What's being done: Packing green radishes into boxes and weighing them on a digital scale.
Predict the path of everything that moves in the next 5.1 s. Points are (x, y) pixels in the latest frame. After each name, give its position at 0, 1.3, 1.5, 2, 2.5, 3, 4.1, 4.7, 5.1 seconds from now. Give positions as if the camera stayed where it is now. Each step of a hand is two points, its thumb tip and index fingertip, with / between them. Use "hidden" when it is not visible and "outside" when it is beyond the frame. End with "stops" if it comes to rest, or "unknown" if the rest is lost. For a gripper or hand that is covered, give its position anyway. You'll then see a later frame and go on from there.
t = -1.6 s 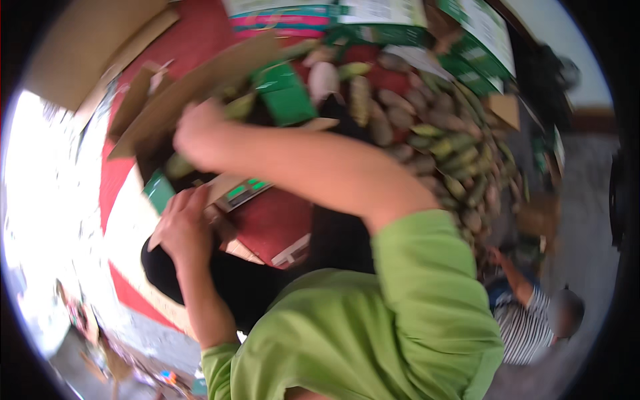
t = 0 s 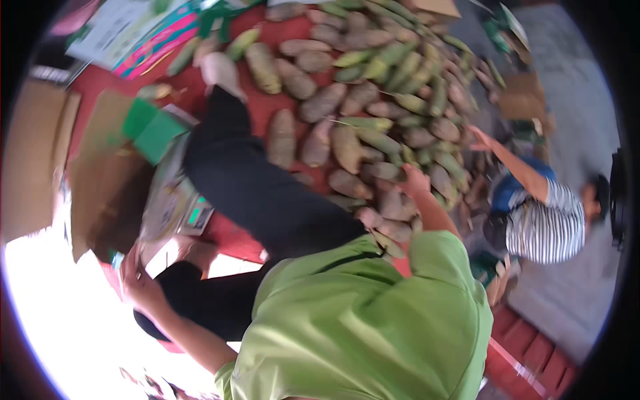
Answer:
green and white cardboard gift box: (135, 185) (122, 192) (132, 180) (134, 183) (129, 181) (126, 198) (124, 210) (131, 183) (131, 176)
muddy pinkish radish: (397, 204) (397, 204) (397, 204) (389, 196) (393, 199) (376, 143) (139, 199) hidden hidden
left hand: (136, 261)/(133, 246) (142, 254)/(138, 241) (138, 253)/(136, 240) (133, 258)/(130, 248) (143, 262)/(139, 244) (149, 258)/(144, 244) (147, 260)/(143, 242) (137, 257)/(135, 248) (138, 256)/(134, 244)
right hand: (397, 188)/(403, 168) (119, 175)/(115, 161) (292, 76)/(294, 61) (381, 172)/(393, 164) (383, 186)/(396, 171) (377, 151)/(387, 131) (148, 193)/(132, 178) (355, 128)/(359, 122) (364, 158)/(375, 144)

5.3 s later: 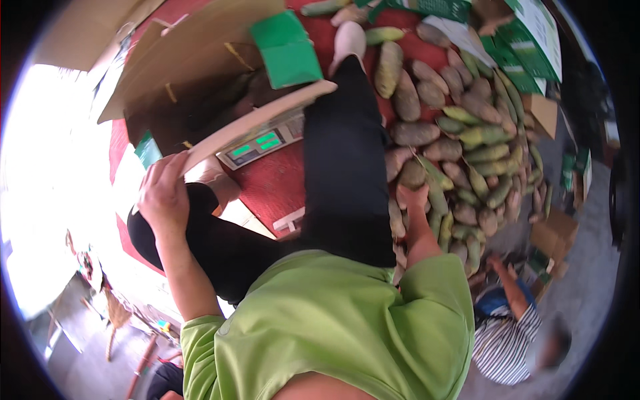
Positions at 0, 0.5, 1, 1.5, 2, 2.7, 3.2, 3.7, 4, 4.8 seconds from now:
green and white cardboard gift box: (215, 85) (206, 95) (193, 105) (191, 94) (222, 88) (213, 94) (212, 91) (201, 96) (196, 101) (209, 87)
plump brown radish: (412, 175) (420, 167) (334, 9) (192, 115) (206, 114) stops
long green radish with root tail: (436, 195) (436, 195) (436, 195) (436, 195) (436, 195) (426, 168) (429, 182) (441, 162) (450, 74) hidden
left hand: (178, 171)/(184, 154) (189, 171)/(191, 153) (191, 170)/(192, 154) (191, 167)/(195, 151) (180, 160)/(186, 145) (177, 166)/(181, 151) (183, 170)/(184, 152) (189, 168)/(189, 151) (189, 163)/(192, 150) (180, 160)/(185, 147)
right hand: (398, 186)/(424, 182) (412, 179)/(427, 169) (356, 60)/outside (206, 120)/(183, 88) (426, 73)/(431, 56) (426, 183)/(432, 172) (425, 190)/(428, 179) (450, 162)/(459, 154) (489, 85)/(499, 61) (224, 63)/(225, 36)

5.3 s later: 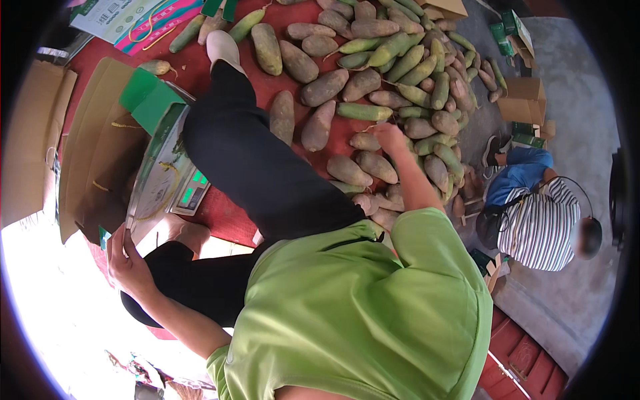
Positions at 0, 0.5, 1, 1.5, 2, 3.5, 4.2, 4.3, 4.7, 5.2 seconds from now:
green and white cardboard gift box: (130, 155) (121, 158) (119, 170) (118, 177) (124, 185) (150, 171) (135, 168) stops
small muddy radish: (366, 141) (361, 139) (364, 139) (322, 57) (124, 157) stops
left hand: (123, 233)/(122, 226) (123, 244)/(121, 234) (131, 247)/(127, 232) (133, 239)/(129, 230) (132, 233)/(126, 224) outside (311, 373)/(303, 379) (326, 355)/(318, 366) (319, 391)/(349, 399) (215, 293)/(198, 296)
right hand: (375, 132)/(375, 128) (360, 156)/(362, 140) (365, 146)/(359, 133) (322, 63)/(329, 40) (99, 102)/(91, 71) (151, 69)/(150, 63) (151, 69)/(150, 64) (149, 73)/(151, 65) (147, 77)/(150, 66) (150, 70)/(149, 61)

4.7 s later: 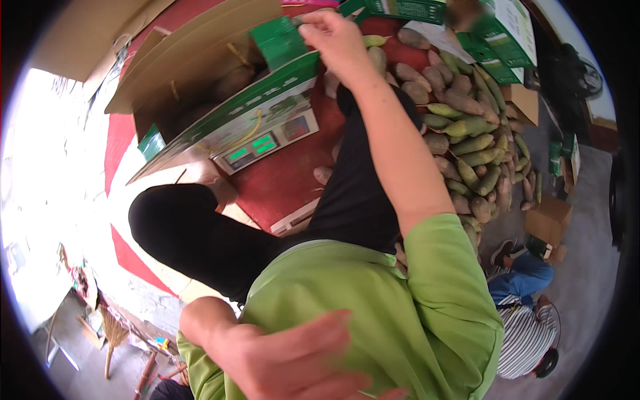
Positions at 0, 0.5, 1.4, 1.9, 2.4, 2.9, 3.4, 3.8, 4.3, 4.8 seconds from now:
green and white cardboard gift box: (220, 90) (217, 96) (188, 61) (183, 93) (185, 104) (95, 226) (134, 371) (194, 335) (155, 341) (155, 341)
left hand: (365, 374)/(400, 382) (271, 248)/(253, 242) (183, 148)/(185, 137) (210, 138)/(210, 133) (192, 131)/(191, 129) (112, 225)/(113, 218) (157, 341)/(157, 339) (207, 361)/(207, 357) (151, 313)/(146, 306) (186, 147)/(193, 135)
right hand: (300, 29)/(304, 22) (306, 25)/(305, 18) (304, 21)/(307, 8) (270, 7)/(265, 0) outside (79, 74)/(82, 64) (120, 275)/(119, 263) (198, 326)/(197, 313) (113, 169)/(116, 165) (386, 43)/(385, 46)

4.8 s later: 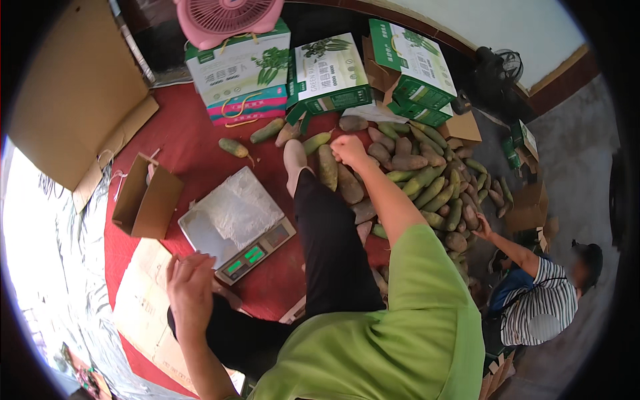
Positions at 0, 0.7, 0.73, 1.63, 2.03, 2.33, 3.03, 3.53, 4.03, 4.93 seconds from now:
green and white cardboard gift box: (410, 65) (411, 59) (409, 58) (417, 71) (372, 75) (253, 133) (201, 233) (227, 218) (218, 212) (214, 218)
tapered pinkish-brown radish: (364, 232) (364, 232) (364, 232) (364, 232) (364, 232) (364, 232) (364, 232) (364, 232) (364, 232) (370, 219)
left hand: (205, 273)/(209, 263) (222, 262)/(224, 255) (222, 263)/(223, 256) (225, 261)/(227, 254) (221, 258)/(217, 241) (203, 262)/(170, 232) (186, 284)/(187, 282) (195, 284)/(191, 268) (182, 279)/(182, 272) (197, 281)/(196, 271)
right hand: (330, 146)/(329, 148) (394, 104)/(400, 94) (393, 103)/(401, 92) (451, 90)/(448, 87) (440, 87)/(427, 84) (389, 97)/(366, 91) (285, 161)/(280, 164) (346, 156)/(340, 154) (366, 249)/(367, 248) (345, 234)/(355, 237)

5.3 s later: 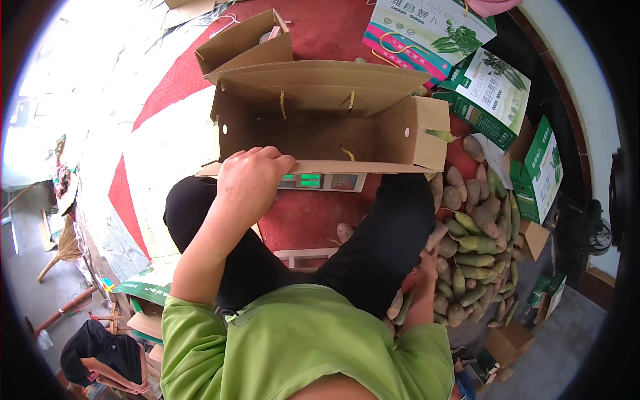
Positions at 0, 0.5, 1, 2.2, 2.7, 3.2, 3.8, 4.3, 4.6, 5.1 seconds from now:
green and white cardboard gift box: (320, 125) (313, 125) (320, 126) (330, 117) (311, 110) (312, 108) (332, 129) (317, 126) (307, 134) (301, 135)
tapered pinkish-brown radish: (435, 237) (456, 119) (329, 148) hidden hidden hidden (368, 133) hidden hidden hidden
oblong muddy brown radish: hidden hidden hidden hidden (383, 330) (378, 329) (492, 211) (298, 124) (272, 133) (291, 143)
left hand: (274, 176)/(288, 159) (273, 177)/(284, 171) (277, 178)/(285, 173) (255, 154)/(261, 146) (236, 144)/(235, 135) (236, 148)/(239, 140) (268, 178)/(282, 166) (279, 184)/(292, 170) (282, 190)/(290, 172) (282, 194)/(291, 171)
right hand: (416, 246)/(427, 241) (449, 175)/(467, 99) (360, 167)/(340, 144) (403, 271)/(405, 267) (394, 305)/(379, 303) (395, 297)/(390, 302) (481, 217)/(508, 208) (323, 151)/(297, 110) (287, 151)/(270, 124) (298, 157)/(299, 139)

